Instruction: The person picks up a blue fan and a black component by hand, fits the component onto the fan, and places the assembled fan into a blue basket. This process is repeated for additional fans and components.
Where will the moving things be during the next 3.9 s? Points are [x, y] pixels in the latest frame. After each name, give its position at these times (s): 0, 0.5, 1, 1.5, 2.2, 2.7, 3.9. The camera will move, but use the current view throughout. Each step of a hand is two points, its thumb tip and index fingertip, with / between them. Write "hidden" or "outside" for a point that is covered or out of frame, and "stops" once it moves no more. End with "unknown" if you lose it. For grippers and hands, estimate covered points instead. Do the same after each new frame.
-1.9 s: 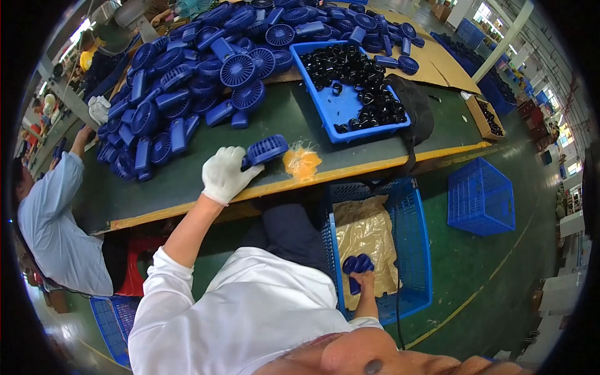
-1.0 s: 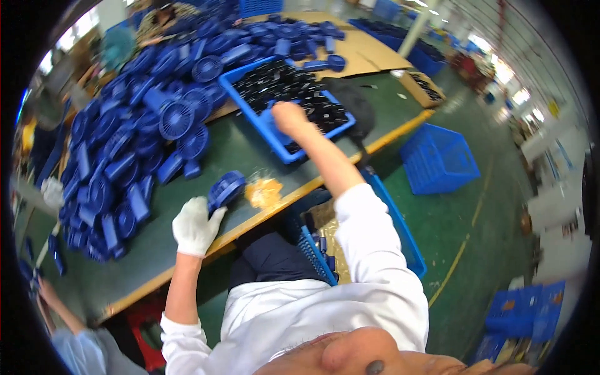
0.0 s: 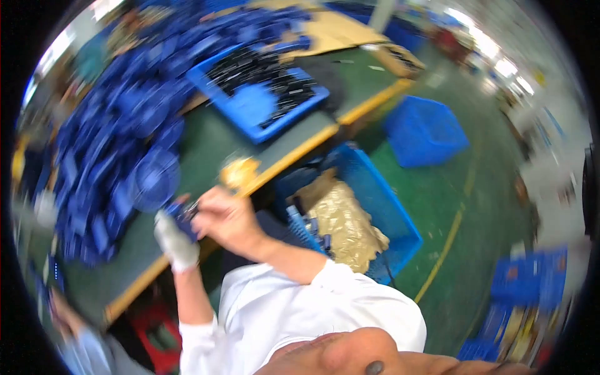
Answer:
blue handheld fan: [161, 190] [156, 196] [162, 193] [185, 184] [233, 139] [225, 140] [225, 140]
blue handheld fan: [164, 138] [164, 138] [164, 138] [164, 138] [182, 150] [201, 189] [157, 187]
black curved clip: [190, 208] [189, 191] [186, 203] hidden hidden hidden hidden
black curved clip: hidden hidden hidden hidden hidden [243, 83] [167, 197]
left hand: [162, 211]/[182, 199] [160, 202]/[193, 205] [194, 197]/[193, 208] [186, 182]/[215, 193] [186, 174]/[171, 162] [203, 208]/[185, 199] [154, 195]/[179, 199]
right hand: [195, 221]/[196, 216] [196, 194]/[195, 179] [206, 198]/[203, 200] [196, 184]/[202, 185] [241, 131]/[255, 127] [248, 86]/[245, 84] [176, 211]/[168, 207]

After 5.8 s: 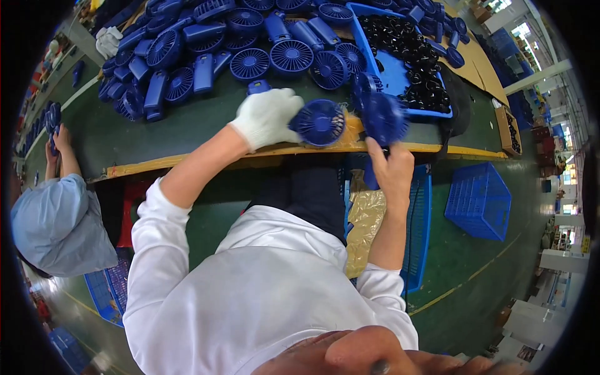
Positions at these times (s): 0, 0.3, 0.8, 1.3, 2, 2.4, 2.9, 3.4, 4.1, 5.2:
blue handheld fan: [382, 129] [351, 94] [348, 85] stops
blue handheld fan: [314, 123] [268, 118] [265, 129] [257, 123] [244, 78] [280, 87] [301, 94] [334, 99] [324, 90] [327, 90]
blue handheld fan: [251, 71] [251, 71] [251, 71] [251, 71] [251, 71] [251, 71] [251, 71] [251, 71] [248, 120] [228, 110]
black curved clip: hidden hidden [382, 67] [372, 50] [334, 52] [272, 111] [286, 120] hidden hidden hidden
left hand: [295, 134]/[290, 109] [256, 137]/[242, 115] [254, 143]/[237, 129] [252, 143]/[230, 136] [249, 96]/[262, 105] [283, 102]/[285, 124] [305, 120]/[298, 129] [295, 123]/[290, 118] [242, 136]/[222, 125] [225, 126]/[210, 136]
right hand: [369, 138]/[377, 142] [337, 109]/[356, 119] [386, 70]/[391, 68] [367, 54]/[370, 53] [339, 53]/[338, 49] [281, 131]/[288, 125] [318, 108]/[288, 124] [318, 115]/[330, 111] [328, 87]/[351, 94] [398, 64]/[398, 60]

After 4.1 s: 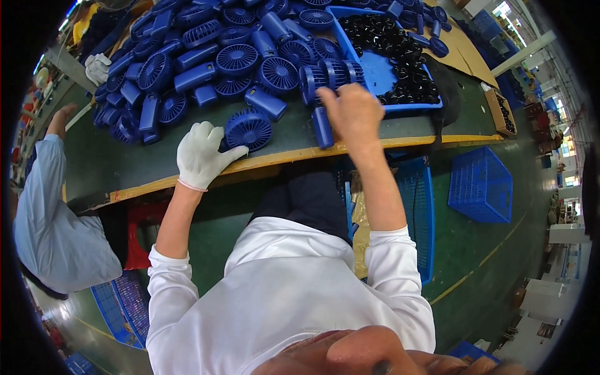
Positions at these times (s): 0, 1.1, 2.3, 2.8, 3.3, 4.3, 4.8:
blue handheld fan: [354, 79] [354, 79] [354, 79] [354, 79] [354, 79] [372, 221] hidden
blue handheld fan: [336, 79] [336, 79] [336, 79] [336, 79] [336, 79] [366, 218] hidden
blue handheld fan: [316, 97] [319, 96] [319, 96] [319, 96] [319, 96] [358, 217] hidden
blue handheld fan: [244, 132] [223, 124] [278, 104] [285, 109] [270, 106] [309, 183] [334, 167]
black curved clip: hidden [386, 65] [266, 126] [282, 128] [279, 127] hidden hidden
left hand: [240, 149]/[219, 140] [222, 140]/[208, 151] [280, 124]/[283, 144] [266, 117]/[289, 141] [266, 121]/[285, 128] [315, 198]/[319, 192] [333, 185]/[332, 173]
right hand: [319, 93]/[342, 97] [386, 62]/[386, 59] [286, 146]/[291, 136] [296, 111]/[286, 140] [312, 119]/[338, 108] [350, 232]/[354, 232] [358, 206]/[354, 203]

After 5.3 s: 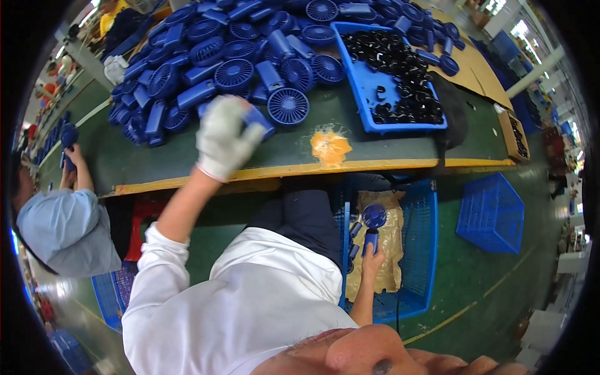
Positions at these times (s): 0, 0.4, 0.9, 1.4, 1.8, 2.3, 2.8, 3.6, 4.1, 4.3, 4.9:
blue handheld fan: [225, 80] [228, 80] [235, 144] [218, 127] [231, 121] [261, 131] [342, 194] hidden hidden hidden hidden
blue handheld fan: [247, 109] [247, 109] [247, 109] [247, 109] [247, 109] [247, 109] [247, 109] [216, 134] [226, 142] [227, 141] [196, 122]
black curved clip: hidden hidden hidden [339, 104] [258, 149] [256, 158] hidden hidden hidden hidden hidden
black curved clip: hidden hidden hidden hidden hidden hidden hidden hidden hidden [375, 66] [329, 114]
left hand: [256, 127]/[248, 108] [225, 100]/[210, 92] [236, 162]/[217, 148] [231, 143]/[213, 150] [238, 140]/[250, 140] [269, 159]/[263, 159] [279, 161]/[278, 152] [211, 160]/[200, 136] [224, 159]/[208, 142] [219, 155]/[204, 142] [204, 142]/[212, 136]
right hand: [368, 242]/[370, 243] [372, 200]/[373, 204] [382, 87]/[382, 86] [336, 108]/[337, 100] [256, 154]/[259, 144] [286, 143]/[266, 150] [320, 192]/[335, 181] [355, 201]/[354, 207] [377, 71]/[376, 72] [374, 70]/[380, 53] [323, 115]/[327, 118]

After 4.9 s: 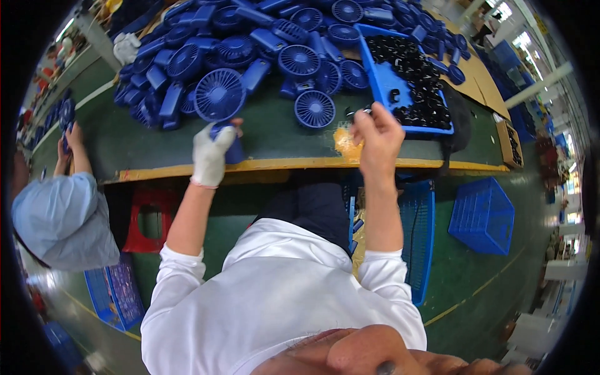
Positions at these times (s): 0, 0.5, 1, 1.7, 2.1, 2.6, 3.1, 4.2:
blue handheld fan: [222, 107] [306, 118] [336, 146] [356, 235] hidden hidden hidden hidden
blue handheld fan: [313, 107] [313, 107] [313, 107] [335, 125] [320, 126] [303, 130] [257, 99] [331, 136]
black curved clip: [360, 113] [296, 144] hidden hidden hidden hidden hidden hidden
black curved clip: hidden hidden hidden hidden hidden [402, 87] [329, 134] hidden
left hand: [229, 128]/[235, 122] [309, 151]/[297, 148] [316, 149]/[320, 153] [314, 139]/[327, 109] [312, 136]/[299, 112] [291, 145]/[269, 131] [259, 117]/[266, 121] [306, 135]/[320, 159]
right hand: [355, 113]/[357, 117] [317, 150]/[309, 157] [317, 155]/[317, 146] [348, 244]/[348, 247] [408, 123]/[410, 126] [401, 84]/[409, 73] [324, 143]/[332, 132] [319, 142]/[313, 143]

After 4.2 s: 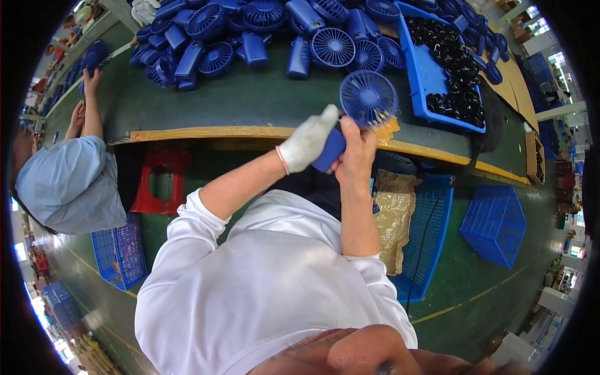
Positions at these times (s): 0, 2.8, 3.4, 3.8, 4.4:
blue handheld fan: [332, 46] [322, 92] [352, 128] [387, 156] [373, 222]
blue handheld fan: [365, 56] [365, 56] [365, 56] [365, 56] [375, 72]
black curved clip: hidden [314, 115] [342, 144] hidden hidden
left hand: [331, 108]/[344, 136] [324, 116]/[321, 132] [329, 121]/[340, 160] [364, 140]/[364, 162] [357, 56]/[384, 49]
right hand: [344, 116]/[337, 118] [320, 131]/[323, 124] [363, 136]/[333, 146] [358, 158]/[364, 147] [366, 234]/[370, 232]

